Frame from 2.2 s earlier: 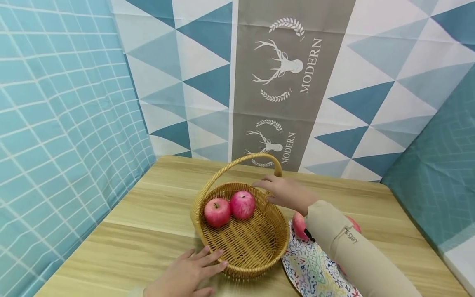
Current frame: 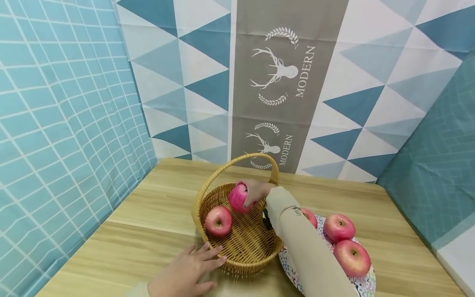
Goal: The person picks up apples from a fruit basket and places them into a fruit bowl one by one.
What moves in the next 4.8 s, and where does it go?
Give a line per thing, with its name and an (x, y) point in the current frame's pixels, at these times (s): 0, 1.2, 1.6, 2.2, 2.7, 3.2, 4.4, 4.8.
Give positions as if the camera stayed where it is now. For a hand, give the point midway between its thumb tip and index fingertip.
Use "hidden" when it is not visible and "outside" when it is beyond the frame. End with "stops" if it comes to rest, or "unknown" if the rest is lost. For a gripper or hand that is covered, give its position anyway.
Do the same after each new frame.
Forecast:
magenta streaked apple: (240, 198) (244, 193) (262, 201) (295, 210) (310, 212) (301, 234) (291, 247) (293, 247)
right hand: (236, 200) (247, 197) (264, 205) (294, 216) (310, 221) (302, 240) (294, 253) (296, 254)

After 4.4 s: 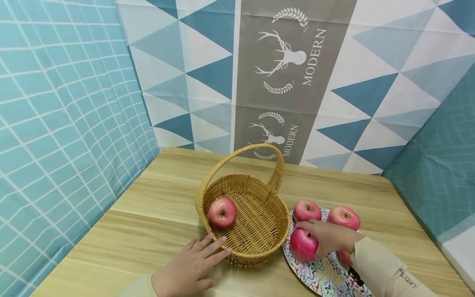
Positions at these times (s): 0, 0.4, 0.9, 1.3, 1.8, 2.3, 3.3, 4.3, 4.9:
magenta streaked apple: (304, 243) (307, 244) (314, 240) stops
pinkish-red apple: (222, 212) (222, 212) (222, 212) (222, 212) (222, 212) (222, 212) (222, 212) (222, 211) (247, 203)
right hand: (301, 247) (303, 247) (310, 245) (310, 238) (289, 223) (257, 216) (220, 201) (217, 208) (241, 200)

